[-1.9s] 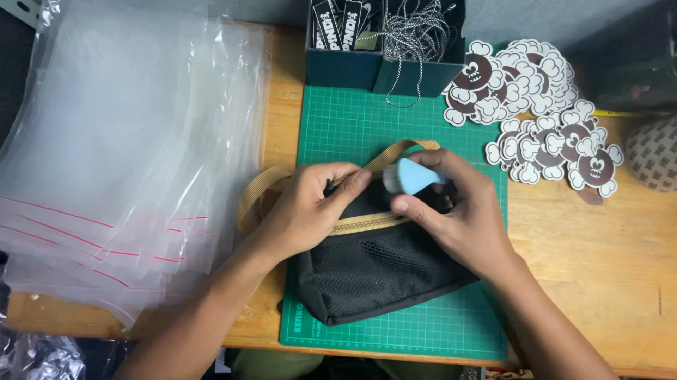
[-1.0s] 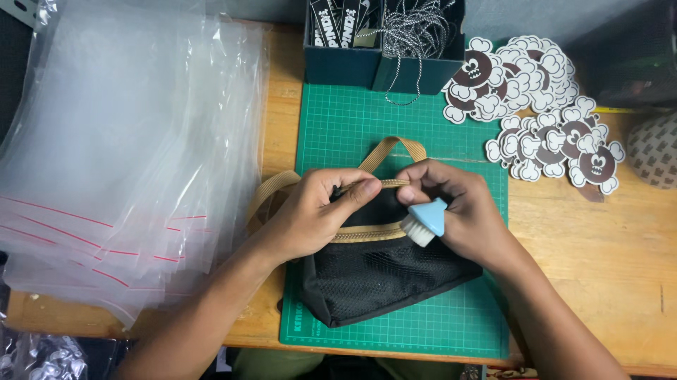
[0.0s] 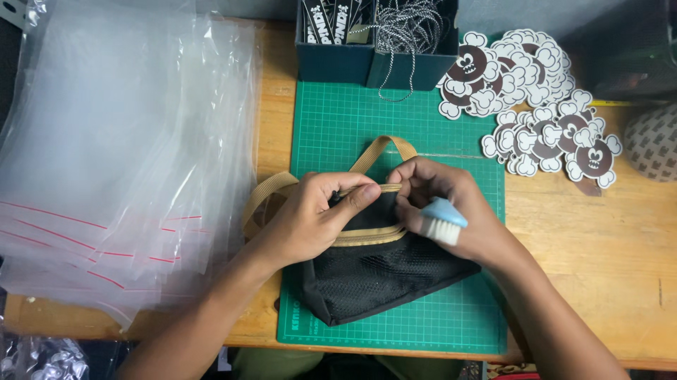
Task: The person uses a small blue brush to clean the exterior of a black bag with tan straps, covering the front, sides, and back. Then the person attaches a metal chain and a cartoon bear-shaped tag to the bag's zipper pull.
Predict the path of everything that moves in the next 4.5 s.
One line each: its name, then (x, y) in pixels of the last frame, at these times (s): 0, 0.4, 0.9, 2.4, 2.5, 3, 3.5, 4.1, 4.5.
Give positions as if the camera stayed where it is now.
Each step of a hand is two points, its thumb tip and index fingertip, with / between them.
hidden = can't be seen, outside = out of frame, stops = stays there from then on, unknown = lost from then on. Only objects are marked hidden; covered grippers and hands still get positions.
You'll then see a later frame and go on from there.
black bag with tan straps: (381, 253) (385, 248) (379, 241) (369, 218) (376, 216) (379, 219) (383, 222) (384, 228) (382, 229)
small blue brush: (443, 218) (440, 152) (435, 182) (395, 207) (378, 282) (370, 272) (319, 233) (333, 222) (363, 236)
left hand: (376, 182)/(388, 204) (374, 184)/(386, 206) (355, 183)/(355, 192) (337, 176)/(326, 174) (338, 174)/(329, 170) (344, 171)/(338, 174) (340, 174)/(345, 170) (351, 178)/(362, 179) (348, 177)/(347, 180)
right hand: (393, 212)/(389, 193) (478, 162)/(453, 144) (448, 176)/(459, 175) (416, 210)/(417, 213) (390, 274)/(399, 278) (380, 265)/(389, 267) (343, 236)/(337, 236) (358, 226)/(351, 226) (385, 232)/(382, 234)

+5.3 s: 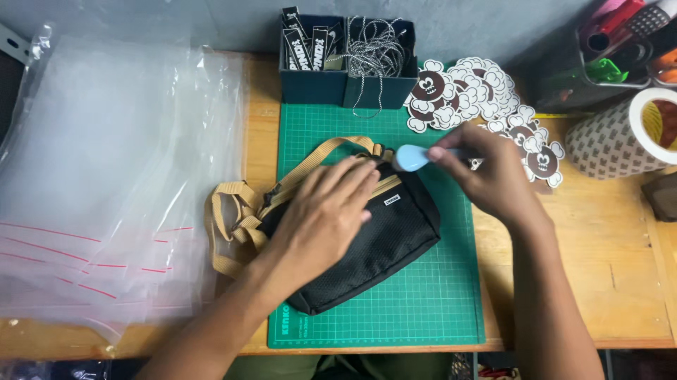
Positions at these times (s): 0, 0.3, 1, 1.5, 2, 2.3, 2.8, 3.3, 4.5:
small blue brush: (417, 157) (439, 232) (410, 149) (393, 187) (431, 199) (400, 202) (388, 244) (389, 241) (404, 275)
left hand: (368, 213)/(379, 173) (381, 230)/(381, 167) (382, 238)/(373, 155) (382, 238)/(374, 158) (381, 233)/(384, 179) (334, 200)/(370, 166) (361, 215)/(345, 162) (338, 245)/(317, 181) (336, 259)/(321, 182)
right hand: (430, 153)/(437, 155) (452, 227)/(450, 225) (418, 143)/(426, 156) (398, 185)/(406, 184) (440, 199)/(447, 200) (412, 199)/(413, 200) (392, 241)/(397, 244) (407, 243)/(402, 244) (419, 273)/(412, 270)

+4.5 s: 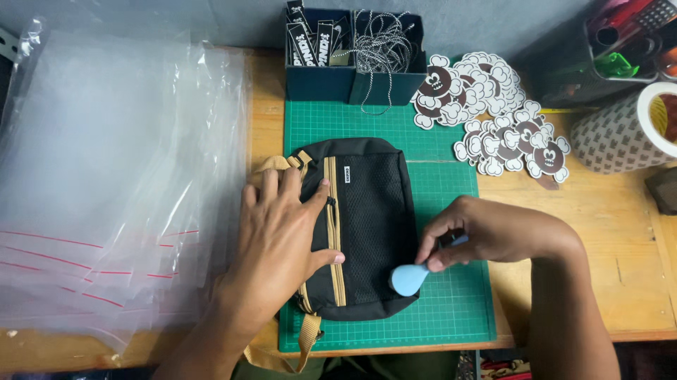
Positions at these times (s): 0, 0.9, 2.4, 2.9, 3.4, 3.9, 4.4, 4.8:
black bag with tan straps: (353, 228) (352, 228) (352, 227) (351, 230) (370, 195) (372, 222) (366, 228) (368, 241)
small blue brush: (414, 274) (415, 302) (424, 133) (389, 163) (448, 106) (448, 296) (355, 242) (333, 175)
left hand: (343, 260)/(327, 182) (342, 259)/(328, 181) (342, 261)/(326, 183) (302, 168)/(286, 123) (315, 139)/(310, 96) (338, 301)/(345, 305) (333, 262)/(303, 248) (337, 288)/(302, 271)
right hand: (430, 273)/(421, 269) (430, 294)/(420, 290) (440, 138)/(442, 141) (384, 174)/(391, 151) (426, 128)/(444, 97) (450, 287)/(448, 271) (369, 243)/(362, 228) (341, 179)/(348, 172)

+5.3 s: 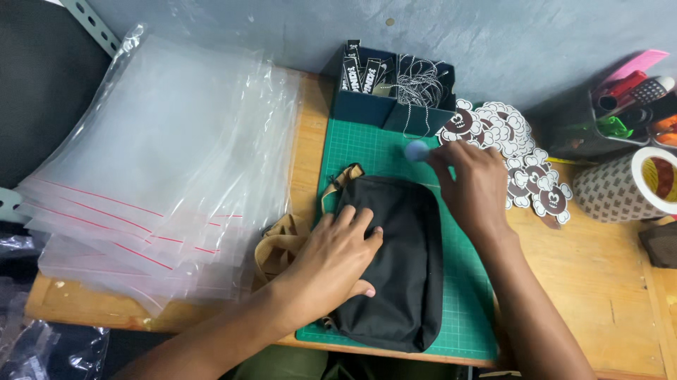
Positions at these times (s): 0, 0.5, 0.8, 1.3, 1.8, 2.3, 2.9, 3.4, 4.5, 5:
black bag with tan straps: (383, 262) (384, 265) (385, 269) (384, 267) (384, 266) (385, 267) (387, 265) (388, 263) (384, 244) (381, 241)
small blue brush: (421, 152) (378, 187) (385, 190) (395, 195) (454, 156) (419, 216) (425, 204) (417, 178) (430, 219) (426, 291)
left hand: (370, 294)/(376, 232) (371, 300)/(372, 248) (371, 302)/(370, 247) (370, 305)/(375, 228) (368, 304)/(375, 229) (382, 309)/(390, 235) (382, 309)/(386, 238) (383, 309)/(385, 233) (383, 276)/(396, 212) (382, 274)/(395, 210)
right hand: (427, 155)/(438, 164) (387, 191)/(390, 186) (397, 193)/(399, 189) (404, 195)/(409, 194) (459, 159)/(474, 165) (429, 216)/(431, 216) (438, 202)/(444, 206) (428, 178)/(437, 185) (441, 227)/(447, 226) (443, 296)/(442, 296)

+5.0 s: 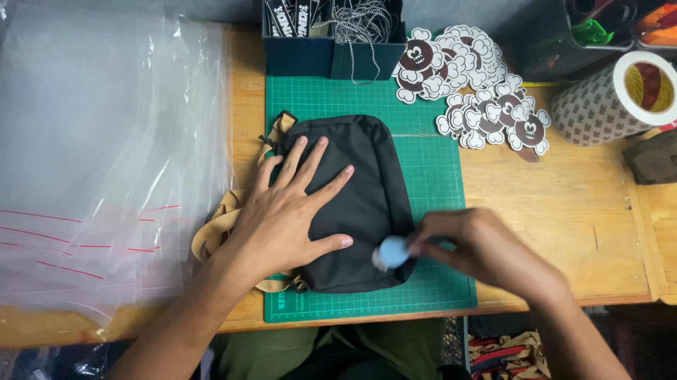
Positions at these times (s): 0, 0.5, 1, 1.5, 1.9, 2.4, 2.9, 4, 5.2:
small blue brush: (396, 251) (432, 205) (403, 149) (371, 147) (308, 134) (308, 140) (310, 133) (337, 126) (366, 156)
left hand: (349, 240)/(353, 169) (346, 244)/(352, 171) (334, 258)/(352, 183) (338, 258)/(347, 186) (338, 254)/(345, 189) (339, 254)/(342, 188) (337, 254)/(344, 188) (336, 251)/(336, 186) (337, 250)/(336, 186)
right hand: (414, 253)/(413, 253) (444, 207)/(451, 210) (417, 152)/(424, 151) (385, 148)/(392, 151) (320, 132)/(330, 135) (321, 142)/(330, 142) (322, 129)/(334, 131) (352, 123)/(363, 124) (379, 152)/(380, 156)

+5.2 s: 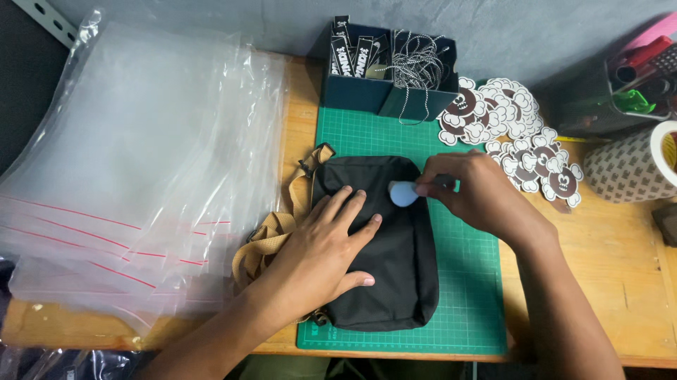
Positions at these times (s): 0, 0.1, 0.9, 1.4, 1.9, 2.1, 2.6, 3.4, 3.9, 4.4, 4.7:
small blue brush: (408, 192) (420, 145) (410, 162) (421, 175) (440, 155) (441, 159) (416, 183) (422, 174) (425, 206) (423, 207) (441, 199)
left hand: (372, 281)/(378, 218) (371, 281)/(378, 219) (373, 281)/(378, 222) (380, 283)/(378, 218) (399, 281)/(387, 201) (418, 253)/(414, 189) (421, 255)/(408, 195) (422, 255)/(416, 190) (421, 255)/(404, 208) (420, 257)/(405, 209) (422, 255)/(416, 192)
right hand: (421, 190)/(423, 194) (432, 146)/(439, 154) (417, 165)/(425, 163) (423, 177)/(422, 174) (449, 158)/(439, 141) (429, 177)/(433, 145) (409, 186)/(419, 177) (438, 177)/(431, 160) (432, 200)/(424, 182) (421, 202)/(419, 184) (463, 210)/(443, 190)

